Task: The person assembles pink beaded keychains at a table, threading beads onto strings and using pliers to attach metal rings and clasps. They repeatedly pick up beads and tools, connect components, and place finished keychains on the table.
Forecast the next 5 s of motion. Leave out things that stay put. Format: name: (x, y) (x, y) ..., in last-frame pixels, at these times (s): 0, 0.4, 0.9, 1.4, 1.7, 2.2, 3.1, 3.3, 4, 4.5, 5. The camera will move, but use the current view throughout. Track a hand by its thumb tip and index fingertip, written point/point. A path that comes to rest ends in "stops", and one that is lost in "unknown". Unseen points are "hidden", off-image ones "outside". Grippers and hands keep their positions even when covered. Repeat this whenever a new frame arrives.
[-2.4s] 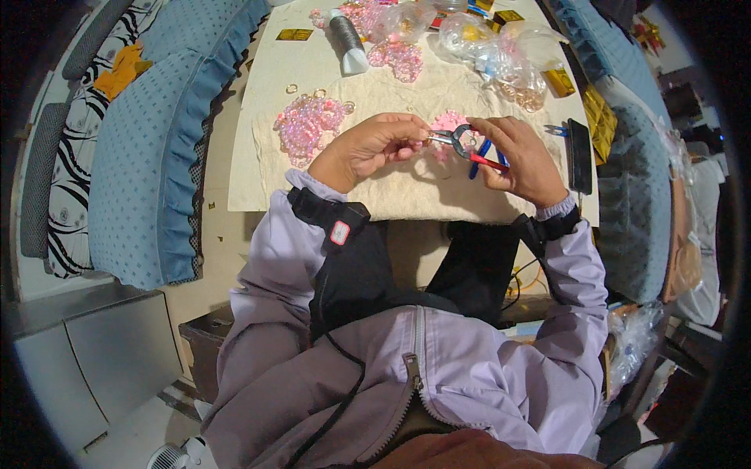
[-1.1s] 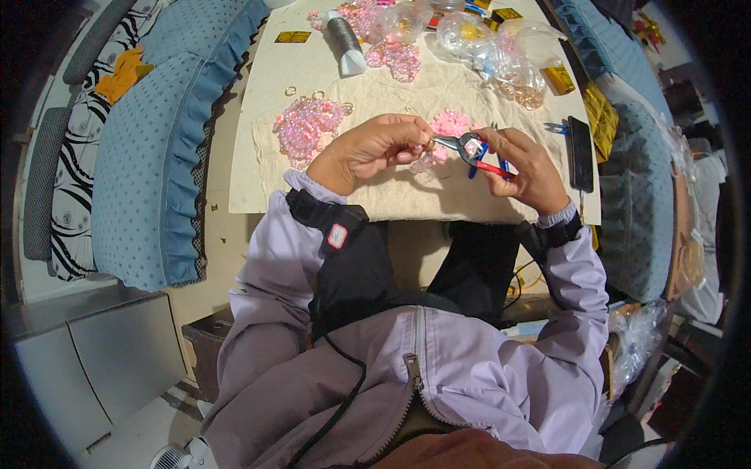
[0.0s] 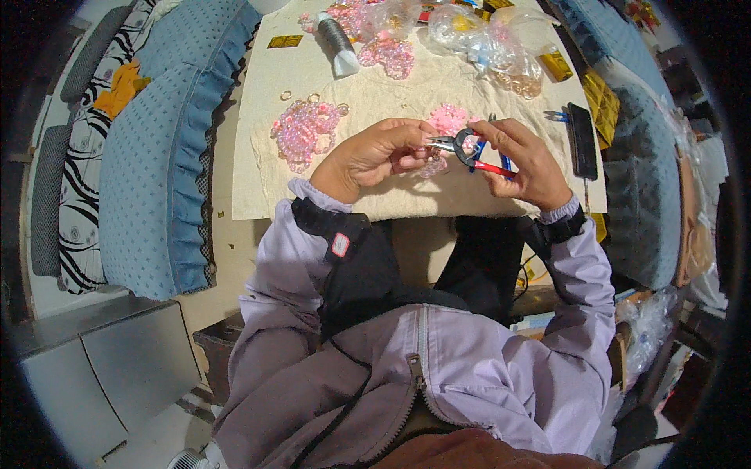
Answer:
red-handled pliers: (469, 149) (469, 150) (467, 143) (467, 144) (468, 145) (510, 124) (519, 129) stops
pink beaded keychain with flower charm: (432, 164) (431, 162) (432, 151) (432, 151) (433, 165) (425, 138) (426, 131) (419, 142) (422, 92) (417, 68) (395, 82)
left hand: (427, 136)/(435, 139) (428, 135)/(435, 141) (424, 130)/(431, 131) (423, 131)/(429, 133) (426, 137)/(433, 140) (416, 120)/(427, 125) (413, 119)/(423, 117) (405, 111)/(415, 109) (397, 102)/(406, 95) (381, 94)/(388, 90) (401, 100)/(397, 78)
right hand: (490, 172)/(474, 123) (490, 175)/(474, 126) (487, 172)/(473, 122) (484, 174)/(473, 125) (479, 170)/(475, 122) (513, 138)/(521, 115) (433, 113)/(432, 103) (424, 132)/(428, 111) (431, 79)/(436, 74) (425, 53)/(432, 50) (406, 62)/(409, 58)

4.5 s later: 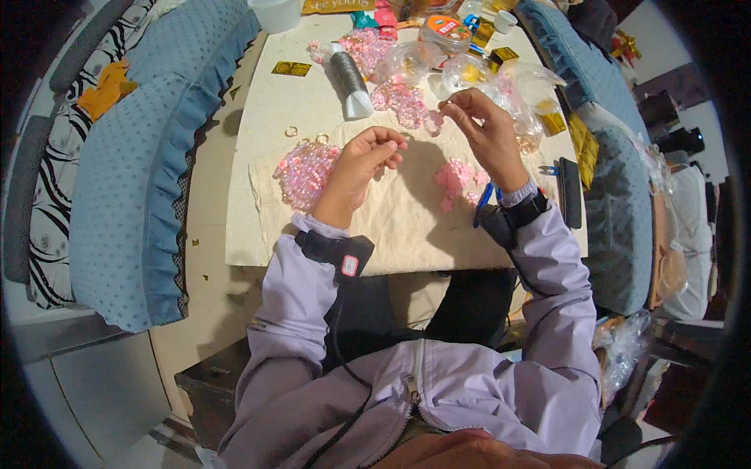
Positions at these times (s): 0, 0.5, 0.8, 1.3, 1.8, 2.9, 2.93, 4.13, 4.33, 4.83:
pink beaded keychain with flower charm: (434, 121) (410, 133) (423, 132) (419, 134) (419, 120) stops
pink beaded loop with gold ring: hidden hidden hidden hidden hidden (343, 161) (343, 161) (404, 194) (411, 203) (414, 207)
left hand: (394, 143)/(400, 139) (414, 152)/(410, 127) (411, 156)/(412, 139) (410, 153)/(411, 138) (400, 145)/(401, 131) (309, 129)/(309, 119) (310, 132)/(310, 121) (395, 173)/(402, 167) (403, 188)/(407, 182) (401, 202)/(395, 192)
right hand: (447, 108)/(451, 104) (431, 116)/(431, 112) (431, 114)/(434, 110) (432, 113)/(436, 110) (430, 109)/(435, 107) (370, 146)/(366, 138) (363, 153)/(359, 145) (416, 147)/(406, 146) (417, 156)/(415, 158) (414, 171)/(420, 167)

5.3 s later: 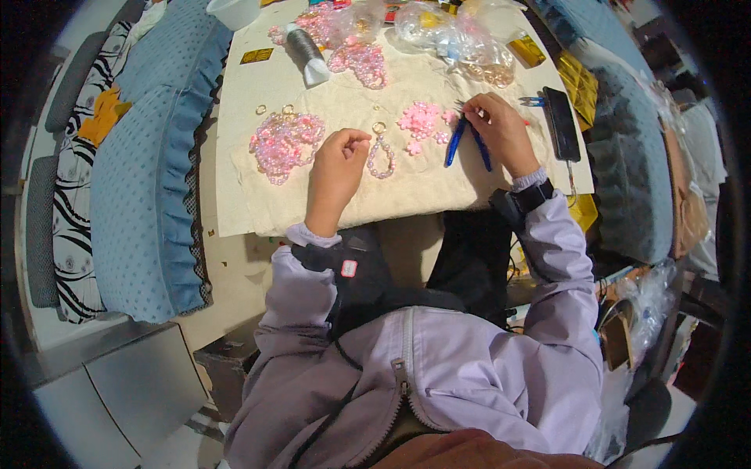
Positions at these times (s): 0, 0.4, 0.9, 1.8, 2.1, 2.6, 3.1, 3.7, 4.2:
bunch of small gold jump rings: hidden hidden hidden hidden hidden (374, 25) (395, 85) (391, 96) (391, 101)
left hand: (363, 144)/(364, 140) (359, 132)/(361, 129) (360, 133)/(364, 131) (376, 109)/(375, 106) (377, 112)/(378, 104) (379, 109)/(375, 105) (379, 108)/(378, 97) (386, 102)/(383, 99) (383, 102)/(382, 101)
right hand: (470, 116)/(470, 110) (409, 107)/(405, 99) (380, 113)/(380, 106) (370, 35)/(371, 30) (372, 35)/(377, 31) (371, 26)/(374, 20) (401, 81)/(404, 78) (399, 100)/(399, 93) (407, 101)/(406, 93)

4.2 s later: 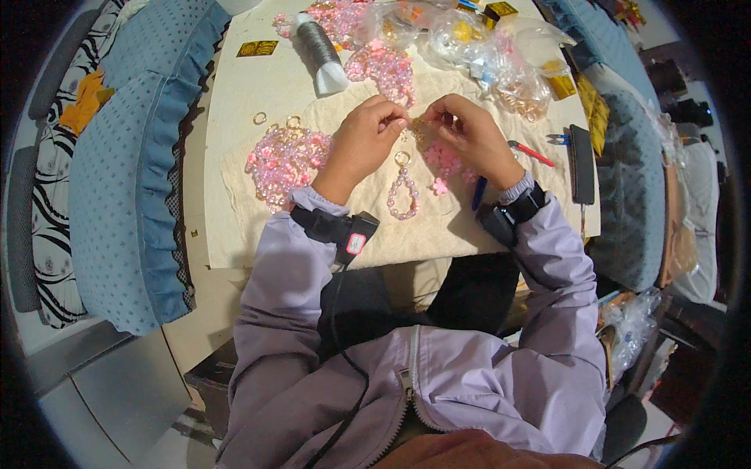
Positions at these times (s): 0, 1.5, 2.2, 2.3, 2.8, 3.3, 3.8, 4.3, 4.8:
blue-handled cutters: (480, 191) (480, 191) (480, 191) (480, 191) (480, 191) (480, 191) (480, 191) (480, 191) (505, 184)
bunch of small gold jump rings: (415, 124) (430, 113) (419, 116) (419, 114) (409, 22) hidden hidden hidden hidden
left hand: (406, 123)/(404, 121) (394, 119)/(404, 112) (404, 135)/(409, 115) (405, 133)/(408, 114) (403, 121)/(406, 115) (399, 122)/(404, 116) (389, 124)/(398, 115) (381, 127)/(389, 119) (382, 135)/(379, 131)
right hand: (434, 127)/(434, 117) (436, 113)/(433, 110) (430, 112)/(427, 111) (432, 110)/(430, 109) (409, 15)/(410, 20) (417, 32)/(413, 27) (464, 143)/(461, 130) (518, 168)/(527, 146) (510, 185)/(521, 173)

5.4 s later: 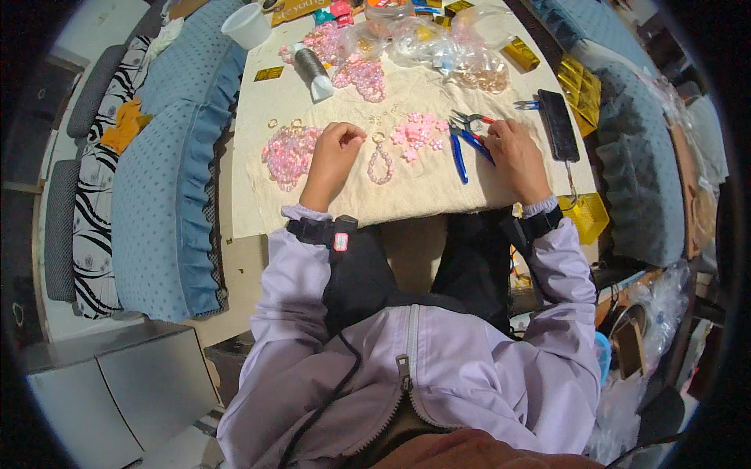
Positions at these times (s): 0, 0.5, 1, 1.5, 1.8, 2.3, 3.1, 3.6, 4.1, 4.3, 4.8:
red-handled pliers: (481, 127) (494, 127) (535, 122) (505, 139) (442, 142) (420, 136) (372, 114) (373, 112) (375, 105) (379, 110) (383, 122)
pink flower bead: (410, 155) (410, 155) (410, 155) (415, 151) (420, 147) (390, 161) (362, 133) (360, 131) (363, 131) (364, 133) (367, 136)
left hand: (359, 141)/(359, 138) (367, 136)/(365, 130) (380, 129)/(380, 126) (415, 155)/(409, 147) (413, 153)/(414, 144) (388, 154)/(394, 150) (368, 133)/(369, 131) (364, 131)/(369, 128) (363, 128)/(372, 124) (365, 130)/(375, 127) (372, 134)/(381, 131)
right hand: (491, 142)/(496, 133) (498, 121)/(503, 119) (555, 126)/(533, 117) (491, 151)/(479, 127) (433, 153)/(431, 124) (395, 154)/(401, 134) (383, 126)/(375, 107) (385, 123)/(377, 108) (366, 128)/(362, 105) (373, 130)/(367, 110) (378, 131)/(369, 114)

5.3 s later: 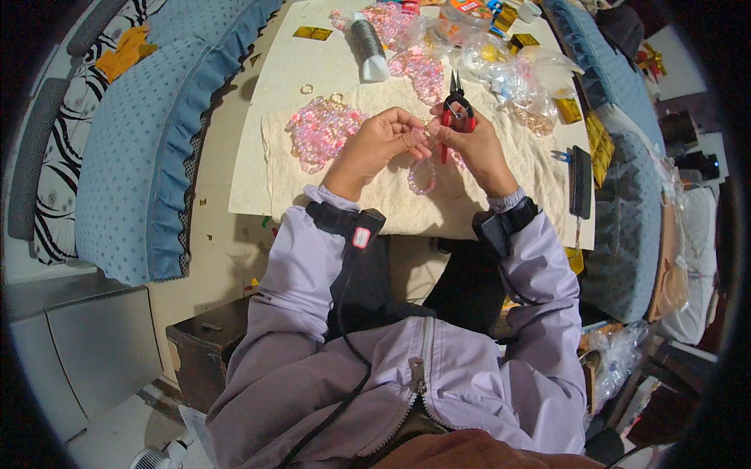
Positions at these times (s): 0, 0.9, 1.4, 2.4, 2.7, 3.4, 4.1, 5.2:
red-handled pliers: (456, 110) (453, 114) (456, 120) (465, 116) (465, 118) (453, 121) (448, 119) (423, 126)
single small gold jump ring: (428, 130) (426, 136) (427, 133) (435, 127) (432, 127) (425, 135) (418, 135) (403, 132)
left hand: (422, 132)/(423, 129) (414, 128)/(422, 130) (417, 134)/(424, 132) (413, 125)/(432, 115) (417, 127)/(432, 124) (418, 132)/(425, 126) (412, 131)/(419, 125) (398, 134)/(399, 133)
right hand: (430, 125)/(434, 110) (431, 130)/(431, 117) (429, 133)/(436, 118) (438, 125)/(447, 112) (436, 126)/(445, 113) (427, 134)/(437, 117) (428, 134)/(431, 116) (427, 141)/(434, 133)

